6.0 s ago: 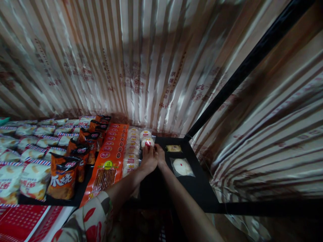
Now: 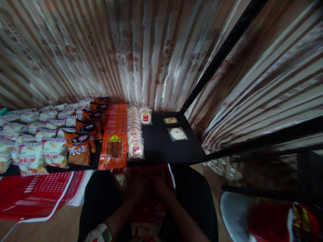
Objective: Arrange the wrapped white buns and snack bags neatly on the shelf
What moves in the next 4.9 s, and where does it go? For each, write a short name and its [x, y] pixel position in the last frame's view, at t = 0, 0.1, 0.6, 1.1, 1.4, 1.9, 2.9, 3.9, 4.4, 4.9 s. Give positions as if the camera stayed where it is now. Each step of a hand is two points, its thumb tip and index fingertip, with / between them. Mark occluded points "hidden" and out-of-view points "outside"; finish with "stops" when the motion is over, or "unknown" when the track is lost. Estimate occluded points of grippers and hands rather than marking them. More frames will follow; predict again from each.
wrapped white bun with red label: hidden hidden hidden hidden hidden [156, 177] [158, 156] [155, 139] [150, 132] [148, 125]
left hand: [144, 182]/[148, 182] [143, 182]/[147, 181] [142, 185]/[145, 181] [140, 181]/[143, 182] [143, 178]/[145, 175] [151, 176]/[149, 169] [151, 153]/[152, 150] [157, 151]/[157, 140] [159, 138]/[157, 134] [158, 129]/[157, 126]
right hand: [147, 182]/[143, 176] [147, 181]/[143, 176] [147, 183]/[145, 182] [145, 180]/[142, 182] [151, 175]/[150, 180] [163, 168]/[160, 175] [165, 156]/[162, 153] [161, 140]/[159, 139] [157, 133]/[155, 132] [154, 126]/[153, 126]

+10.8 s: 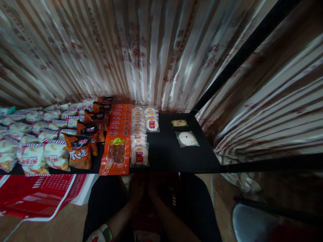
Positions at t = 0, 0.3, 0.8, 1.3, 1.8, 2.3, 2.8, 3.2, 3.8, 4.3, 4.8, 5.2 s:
wrapped white bun with red label: hidden hidden hidden [155, 189] [159, 193] [168, 197] [172, 195] [168, 182] [165, 177] [163, 167] [161, 163] [159, 156]
left hand: [141, 183]/[144, 177] [142, 183]/[146, 179] [143, 188]/[145, 179] [147, 195]/[150, 185] [153, 203]/[156, 190] [158, 206]/[162, 194] [163, 198]/[165, 191] [165, 190]/[165, 183] [163, 179]/[161, 179] [164, 169]/[160, 171] [162, 162]/[158, 157] [162, 158]/[155, 152]
right hand: [144, 178]/[142, 175] [142, 177]/[141, 176] [146, 178]/[146, 179] [153, 196]/[155, 190] [159, 207]/[161, 193] [169, 220]/[167, 199] [175, 219]/[173, 194] [172, 199]/[171, 184] [174, 192]/[167, 177] [172, 184]/[163, 169] [171, 175]/[167, 161] [167, 166]/[164, 154]

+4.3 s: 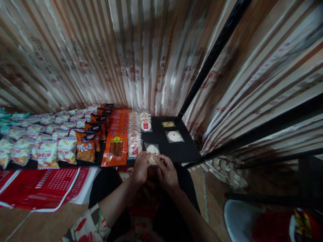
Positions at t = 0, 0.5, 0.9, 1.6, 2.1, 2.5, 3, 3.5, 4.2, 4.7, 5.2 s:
wrapped white bun with red label: [152, 153] [151, 150] [150, 145] [156, 142] [156, 141] [154, 140] [150, 136] [150, 133] [148, 129] stops
left hand: [152, 153]/[150, 156] [151, 148]/[149, 146] [151, 145]/[147, 143] [152, 144]/[151, 143] [149, 142]/[148, 140] [148, 140]/[147, 138] [150, 137]/[150, 137] unknown
right hand: [160, 167]/[153, 155] [158, 159]/[156, 150] [155, 152]/[154, 144] [154, 148]/[153, 143] [157, 142]/[155, 141] [154, 140]/[154, 139] [152, 138]/[153, 136] [153, 135]/[153, 133] [151, 132]/[151, 130] [151, 131]/[152, 128] [151, 131]/[152, 127]

